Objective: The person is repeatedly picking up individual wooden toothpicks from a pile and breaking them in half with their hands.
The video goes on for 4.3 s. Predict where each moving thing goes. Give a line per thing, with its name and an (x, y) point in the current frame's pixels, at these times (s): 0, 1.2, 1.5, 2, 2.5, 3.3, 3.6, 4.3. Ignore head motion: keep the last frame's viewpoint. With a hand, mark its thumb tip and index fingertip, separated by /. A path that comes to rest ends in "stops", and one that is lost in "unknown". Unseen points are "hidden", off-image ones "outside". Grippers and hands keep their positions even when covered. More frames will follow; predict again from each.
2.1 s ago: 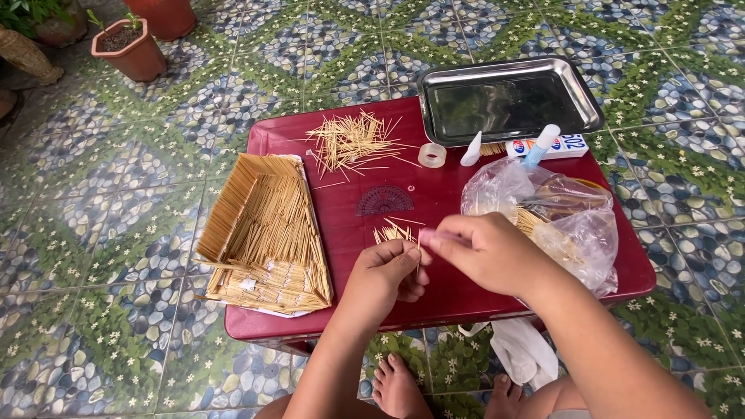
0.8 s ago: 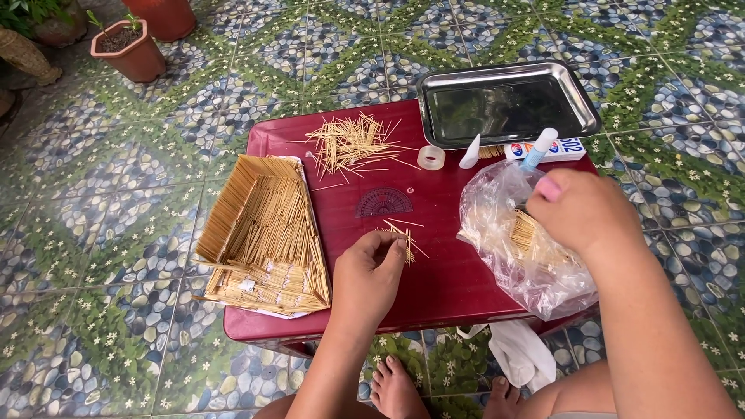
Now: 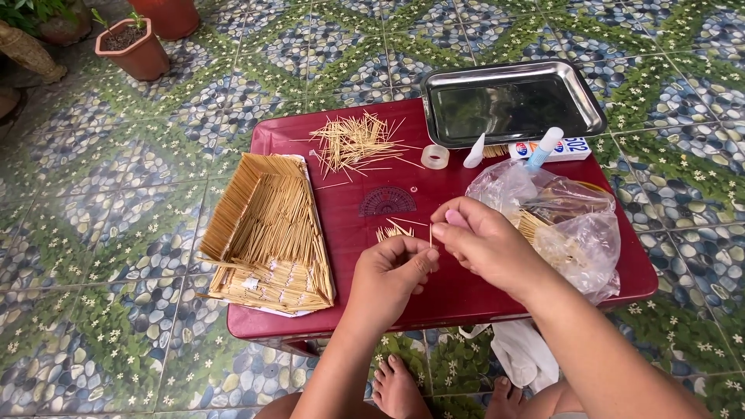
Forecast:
pink nail file: (458, 220) (460, 216) (458, 215) (463, 213) (449, 243) (446, 237) (451, 224) (463, 213)
left hand: (437, 251)/(434, 253) (428, 250)/(431, 255) (425, 252)/(433, 259) (422, 251)/(429, 254) (416, 247)/(417, 248) (421, 262)/(423, 264) stops
right hand: (434, 228)/(431, 225) (442, 211)/(443, 219) (440, 212)/(444, 220) (442, 224)/(441, 206) (435, 256)/(426, 251) (433, 235)/(428, 247) (444, 222)/(437, 233) (449, 227)/(447, 213)

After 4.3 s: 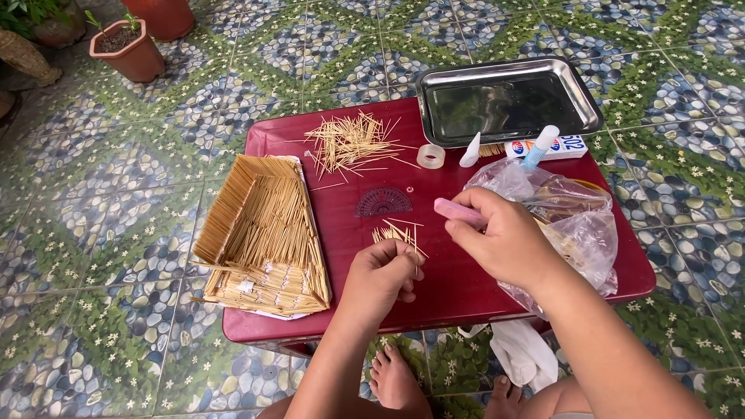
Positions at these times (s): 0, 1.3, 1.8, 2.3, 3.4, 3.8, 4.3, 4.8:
pink nail file: (459, 213) (435, 245) (466, 216) (524, 188) (500, 193) (444, 229) (440, 229) (455, 215)
wooden toothpick: (416, 246) (418, 251) (391, 247) hidden hidden hidden hidden hidden
left hand: (415, 260)/(420, 264) (421, 254)/(420, 263) (396, 254)/(396, 261) (391, 243)/(386, 252) (420, 245)/(422, 241) (422, 241)/(421, 241) (417, 243)/(414, 244) (426, 251)/(427, 255)
right hand: (444, 227)/(443, 213) (428, 284)/(416, 229) (450, 262)/(449, 208) (522, 201)/(513, 187) (494, 198)/(500, 212) (426, 244)/(429, 245) (433, 235)/(424, 240) (437, 242)/(432, 250)

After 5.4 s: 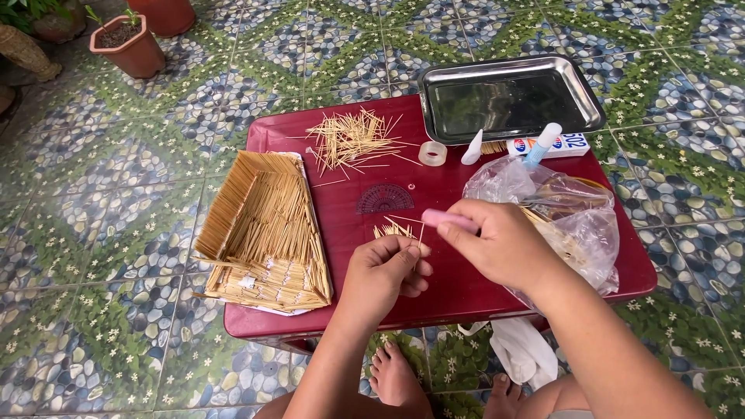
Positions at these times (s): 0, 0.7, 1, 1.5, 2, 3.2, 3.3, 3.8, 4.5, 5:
pink nail file: (448, 220) (447, 221) (438, 243) (443, 238) (452, 211) (446, 211) (443, 209) (438, 209) (440, 226) (444, 224)
wooden toothpick: (420, 237) (426, 238) (411, 238) (419, 242) (423, 242) (399, 239) (396, 233) (396, 228) (397, 233) (423, 241)
left hand: (416, 249)/(427, 255) (421, 249)/(425, 252) (416, 241)/(414, 247) (426, 245)/(422, 250) (428, 256)/(426, 258) (397, 249)/(406, 255) (393, 242)/(403, 249) (394, 237)/(402, 242) (399, 237)/(399, 239) (424, 246)/(425, 248)
right hand: (435, 229)/(434, 234) (435, 224)/(425, 224) (427, 248)/(415, 253) (433, 239)/(427, 252) (440, 215)/(434, 223) (441, 217)/(429, 219) (436, 214)/(424, 212) (432, 214)/(419, 206) (432, 232)/(423, 234) (428, 235)/(427, 231)

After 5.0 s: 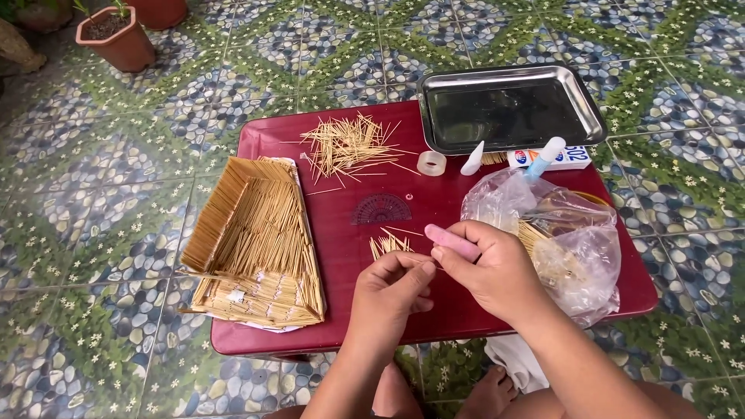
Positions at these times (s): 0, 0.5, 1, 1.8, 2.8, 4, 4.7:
pink nail file: (452, 242) (452, 242) (443, 244) (444, 251) (453, 265) (460, 263) (480, 248)
wooden toothpick: (430, 260) (432, 261) (428, 260) (423, 263) (420, 264) (416, 258) (426, 282)
left hand: (430, 266)/(431, 267) (430, 270)/(431, 274) (427, 271)/(429, 269) (423, 269)/(429, 271) (420, 266)/(428, 268) (416, 260)/(419, 265) (436, 310)/(439, 307)
right hand: (435, 254)/(433, 249) (436, 253)/(435, 248) (437, 245)/(425, 250) (440, 254)/(429, 260) (427, 297)/(421, 239) (422, 309)/(430, 229) (448, 263)/(447, 216)

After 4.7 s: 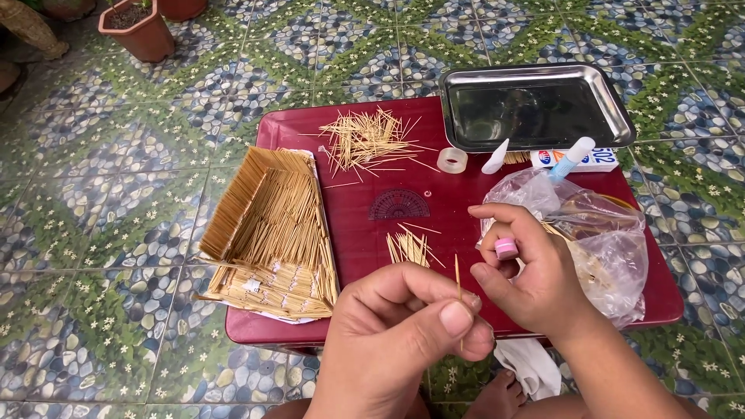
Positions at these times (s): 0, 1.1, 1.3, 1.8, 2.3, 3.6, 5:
pink nail file: (506, 248) (502, 248) (506, 236) (572, 208) (551, 229) (477, 242) (475, 239)
wooden toothpick: (458, 279) (454, 271) (419, 200) hidden hidden hidden hidden
left hand: (468, 309)/(469, 305) (470, 302)/(447, 292) (414, 219)/(422, 225) (391, 147)/(385, 137) (433, 271)/(444, 272) (440, 275)/(443, 273) (435, 274)/(449, 287)
right hand: (473, 262)/(473, 214) (467, 263)/(470, 215) (476, 249)/(477, 206) (542, 206)/(539, 192) (542, 244)/(551, 243) (461, 257)/(452, 250) (464, 238)/(482, 263)

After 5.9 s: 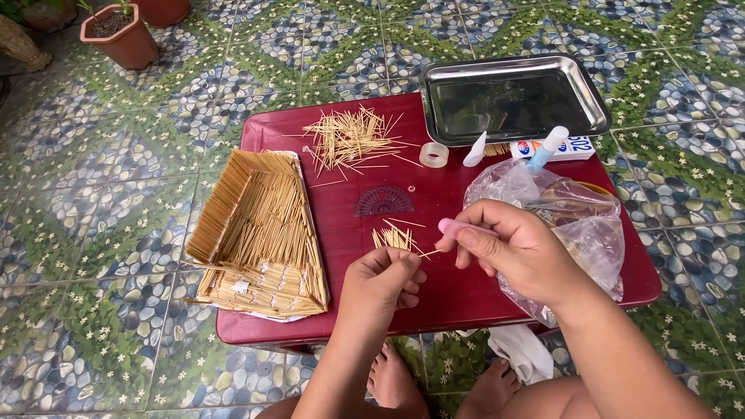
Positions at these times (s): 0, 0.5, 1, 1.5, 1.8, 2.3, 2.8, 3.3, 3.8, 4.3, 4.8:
pink nail file: (459, 229) (444, 249) (457, 225) (453, 241) (456, 232) (460, 219) (455, 255) (450, 256) stops
left hand: (415, 257)/(416, 266) (420, 255)/(421, 268) (428, 266)/(428, 270) (427, 264)/(429, 271) (421, 262)/(433, 270) (414, 257)/(426, 262) (421, 261)/(427, 266) (425, 266)/(427, 273) (424, 265)/(427, 271) (425, 258)/(428, 270) (428, 266)/(428, 272)
right hand: (457, 234)/(444, 240) (434, 252)/(429, 263) (440, 226)/(451, 244) (440, 245)/(436, 260) (445, 232)/(449, 254) (452, 222)/(450, 225) (433, 296)/(422, 228) (436, 290)/(425, 239) (435, 288)/(426, 237) (432, 291)/(422, 235) (437, 259)/(428, 266)

